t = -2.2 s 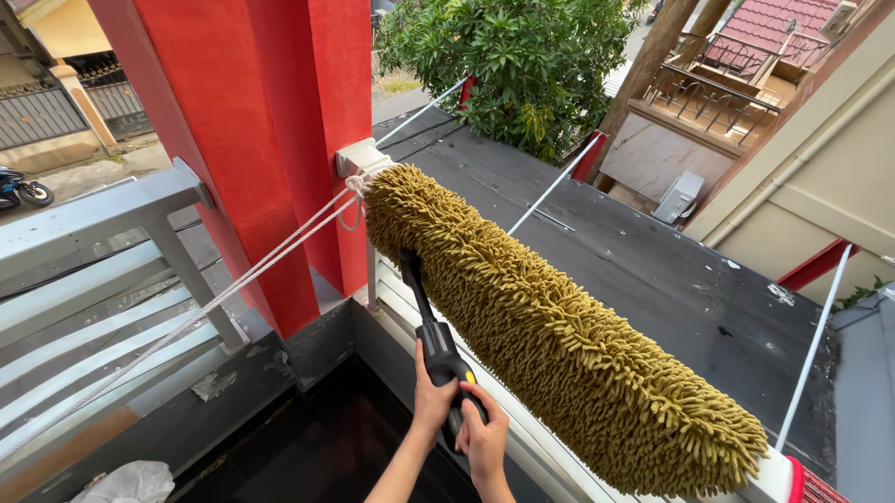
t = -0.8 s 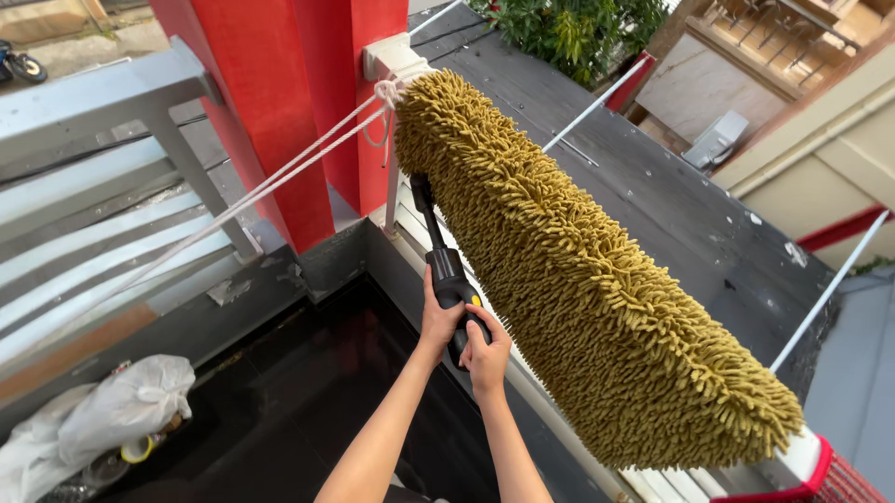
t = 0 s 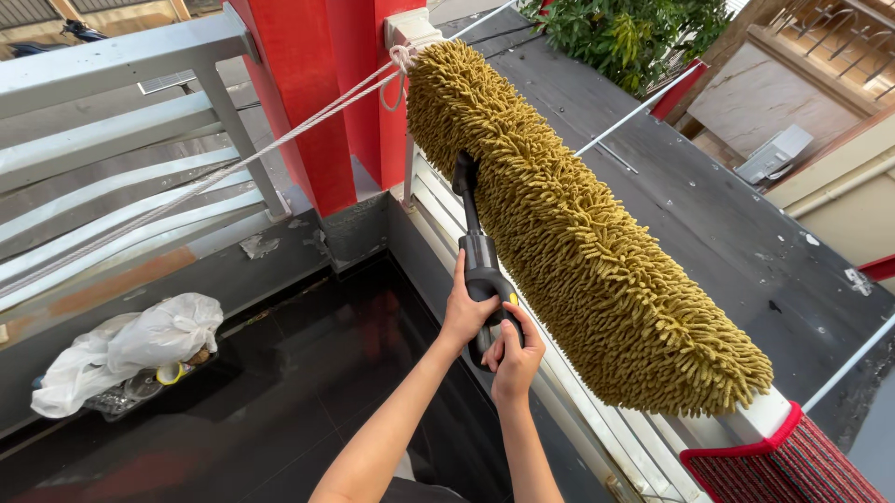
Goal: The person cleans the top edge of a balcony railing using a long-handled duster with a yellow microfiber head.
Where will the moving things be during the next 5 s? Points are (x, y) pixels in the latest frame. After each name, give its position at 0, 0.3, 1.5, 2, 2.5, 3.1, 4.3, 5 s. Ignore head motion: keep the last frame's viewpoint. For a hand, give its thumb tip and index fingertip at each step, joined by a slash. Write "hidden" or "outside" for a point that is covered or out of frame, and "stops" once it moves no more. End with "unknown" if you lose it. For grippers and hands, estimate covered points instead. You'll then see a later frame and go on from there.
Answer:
black handheld vacuum cleaner: (480, 260) (462, 226) (474, 253) (515, 302) (493, 268) (450, 198) (504, 286) (522, 309)
left hand: (504, 296)/(458, 248) (485, 259)/(443, 216) (501, 292)/(455, 241) (544, 348)/(494, 288) (520, 310)/(473, 253) (475, 240)/(433, 189) (535, 331)/(484, 272) (547, 354)/(499, 296)
right hand: (505, 321)/(502, 304) (487, 282)/(484, 266) (501, 313)/(501, 299) (547, 374)/(546, 357) (524, 337)/(522, 321) (475, 255)/(474, 243) (540, 356)/(537, 339) (554, 379)/(550, 362)

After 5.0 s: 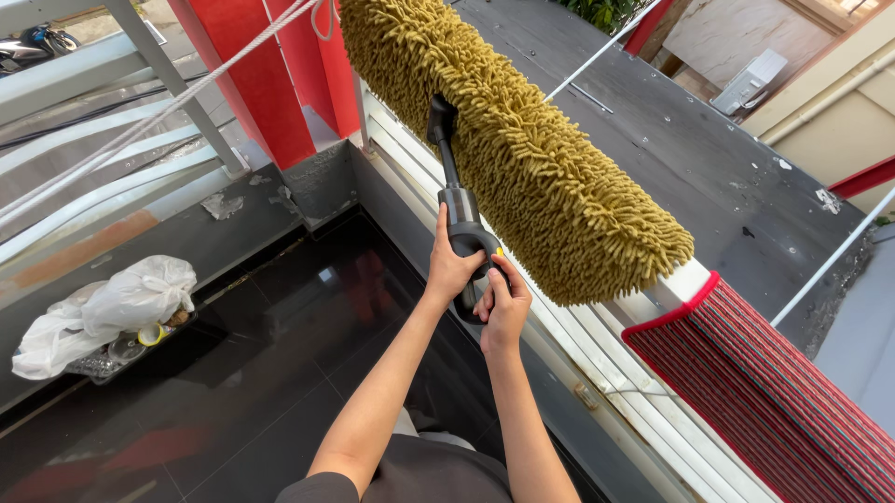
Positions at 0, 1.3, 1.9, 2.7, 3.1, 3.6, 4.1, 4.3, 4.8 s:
black handheld vacuum cleaner: (460, 210) (393, 140) (438, 198) (437, 215) (409, 179) (367, 133) (368, 129) (379, 143) (416, 186)
left hand: (489, 252)/(440, 202) (423, 180)/(378, 138) (463, 233)/(419, 190) (461, 248)/(418, 206) (432, 214)/(394, 176) (392, 165)/(355, 133) (392, 157)/(355, 128) (403, 175)/(366, 144) (440, 218)/(400, 182)
right hand: (493, 271)/(490, 257) (421, 186)/(421, 176) (470, 246)/(468, 233) (468, 260)/(464, 247) (433, 221)/(432, 211) (387, 166)/(388, 157) (387, 161)/(387, 153) (401, 179)/(400, 170) (441, 226)/(441, 216)

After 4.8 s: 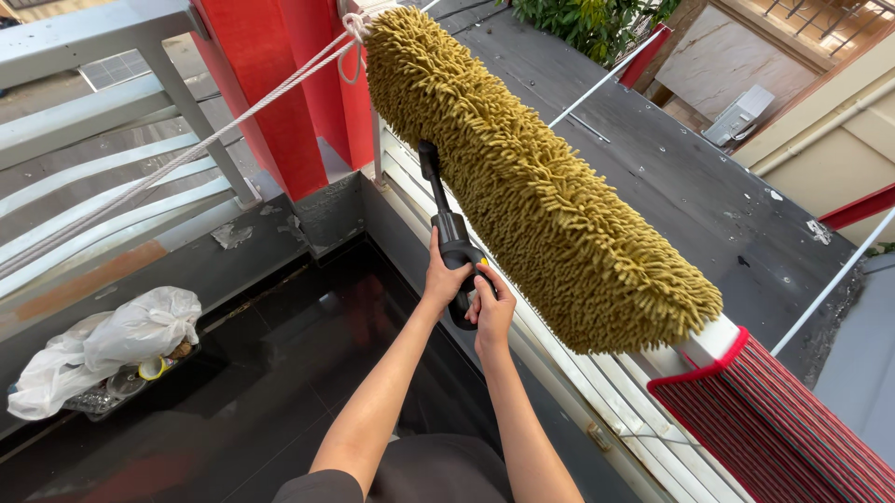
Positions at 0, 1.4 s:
black handheld vacuum cleaner: (450, 233) (477, 250)
left hand: (473, 265)/(432, 227) (498, 283)/(453, 237)
right hand: (478, 277)/(476, 265) (508, 304)/(502, 289)

